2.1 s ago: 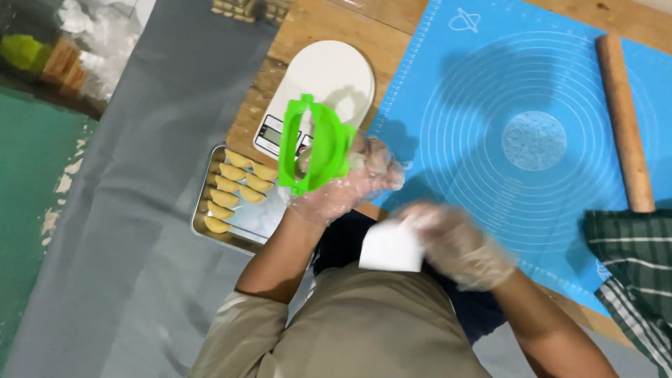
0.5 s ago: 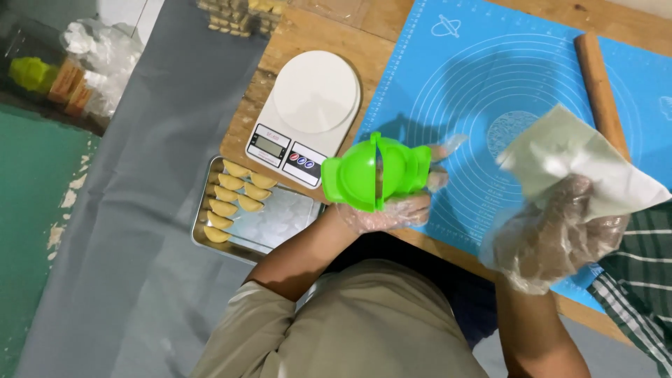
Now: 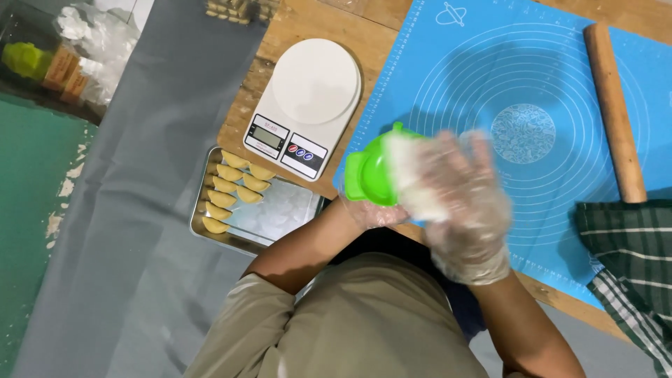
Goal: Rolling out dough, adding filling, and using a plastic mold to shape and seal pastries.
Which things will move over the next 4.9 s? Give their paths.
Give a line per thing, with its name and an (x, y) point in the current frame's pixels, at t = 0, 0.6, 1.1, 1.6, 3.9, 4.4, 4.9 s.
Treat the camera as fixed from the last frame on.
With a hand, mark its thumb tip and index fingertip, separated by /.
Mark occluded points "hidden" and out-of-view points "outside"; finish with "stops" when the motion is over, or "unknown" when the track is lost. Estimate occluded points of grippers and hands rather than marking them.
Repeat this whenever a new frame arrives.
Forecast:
green plastic dumpling mold: (378, 171) (418, 170) (393, 171) (377, 171) (342, 27) (412, 53) (424, 66)
white paper tissue: (412, 176) (553, 169) (485, 151) (404, 164) (427, 39) (527, 80) (555, 205)
left hand: (350, 173)/(410, 133) (405, 159)/(409, 122) (382, 164)/(389, 113) (355, 162)/(376, 116) (337, 4)/outside (421, 28)/(418, 1) (437, 37)/(431, 19)
right hand: (424, 157)/(421, 149) (549, 176)/(550, 177) (474, 159)/(465, 150) (425, 158)/(399, 155) (428, 47)/(425, 46) (510, 96)/(531, 90) (581, 212)/(599, 225)

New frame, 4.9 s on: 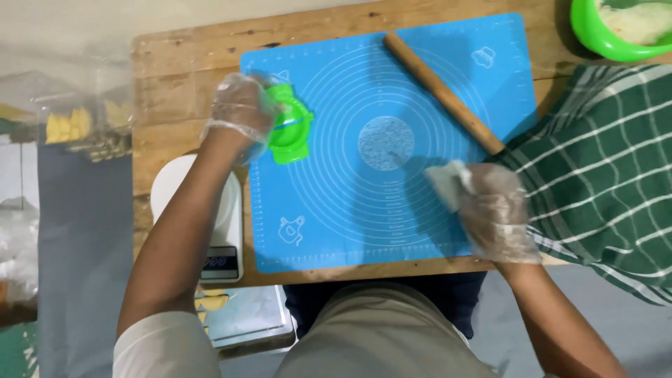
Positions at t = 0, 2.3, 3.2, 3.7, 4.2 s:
white paper tissue: (447, 183) (395, 231) (437, 276) (412, 139) (433, 40)
wooden rolling pin: (443, 93) (211, 134) (264, 181) (302, 161) (307, 169)
left hand: (281, 98)/(268, 86) (202, 157)/(196, 125) (265, 166)/(281, 165) (298, 175)/(319, 171) (295, 201)/(316, 194)
right hand: (468, 179)/(486, 183) (400, 230)/(380, 236) (480, 257)/(476, 236) (436, 125)/(462, 114) (470, 35)/(476, 28)

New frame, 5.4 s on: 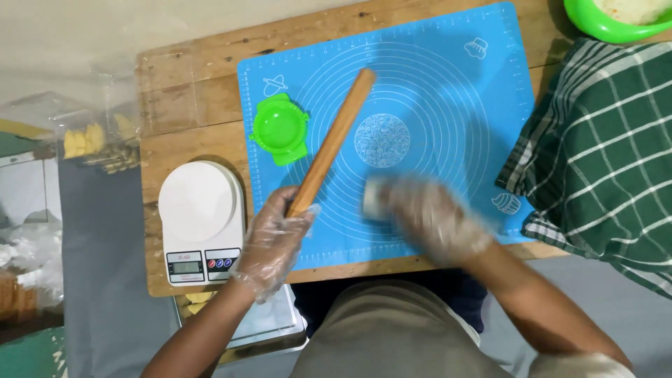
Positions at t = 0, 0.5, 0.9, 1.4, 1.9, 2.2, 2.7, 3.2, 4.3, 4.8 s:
white paper tissue: (377, 198) (404, 228) (515, 147) (396, 181) (406, 184) (436, 165) (393, 212) (475, 121) (522, 77) (483, 107)
wooden rolling pin: (326, 155) (374, 148) (381, 181) (397, 197) (410, 162) (447, 151) (345, 166) (311, 171) (283, 215) (287, 224)
left hand: (317, 208)/(312, 194) (349, 214)/(343, 214) (354, 234)/(340, 231) (359, 238)/(372, 228) (391, 222)/(385, 204) (411, 216)/(399, 195) (340, 119)/(333, 116) (275, 119)/(288, 117) (257, 169)/(268, 163) (261, 177)/(273, 171)
right hand: (402, 163)/(405, 149) (420, 215)/(423, 204) (512, 147)/(530, 145) (427, 171)/(424, 156) (414, 182)/(416, 171) (450, 161)/(437, 166) (394, 211)/(393, 199) (487, 107)/(482, 112) (534, 86)/(528, 80) (498, 119)/(498, 114)

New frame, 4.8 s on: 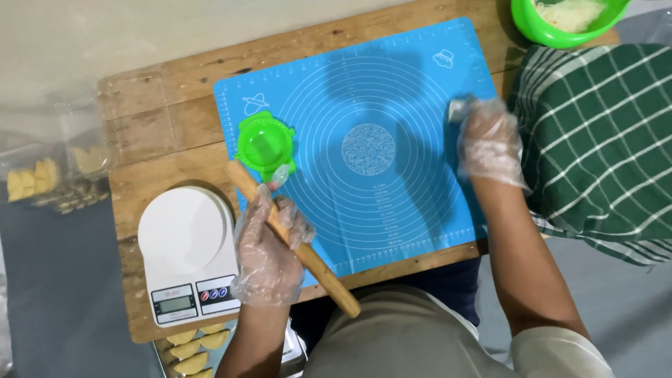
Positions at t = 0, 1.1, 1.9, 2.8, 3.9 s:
white paper tissue: (458, 110) (476, 242) (490, 215) (494, 258) hidden
wooden rolling pin: (294, 239) (456, 96) (465, 99) (489, 116) (496, 80)
left hand: (263, 194)/(274, 186) (465, 72)/(463, 25) (472, 77)/(495, 52) (486, 164)/(512, 129) (493, 153)/(507, 126)
right hand: (473, 120)/(472, 116) (504, 240)/(507, 239) (506, 216)/(506, 205) (513, 265)/(511, 260) (540, 218)/(544, 216)

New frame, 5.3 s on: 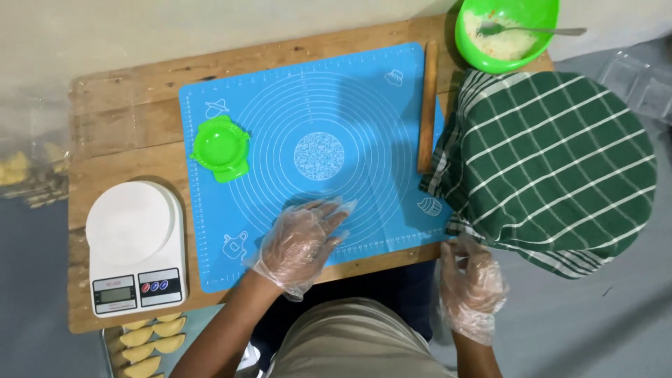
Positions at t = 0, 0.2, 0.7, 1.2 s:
left hand: (345, 232)/(352, 208) (342, 241)/(350, 213) (331, 251)/(336, 227) (442, 192)/(442, 179)
right hand: (450, 243)/(458, 243) (447, 228)/(464, 216) (472, 206)/(466, 203) (448, 241)/(449, 236)

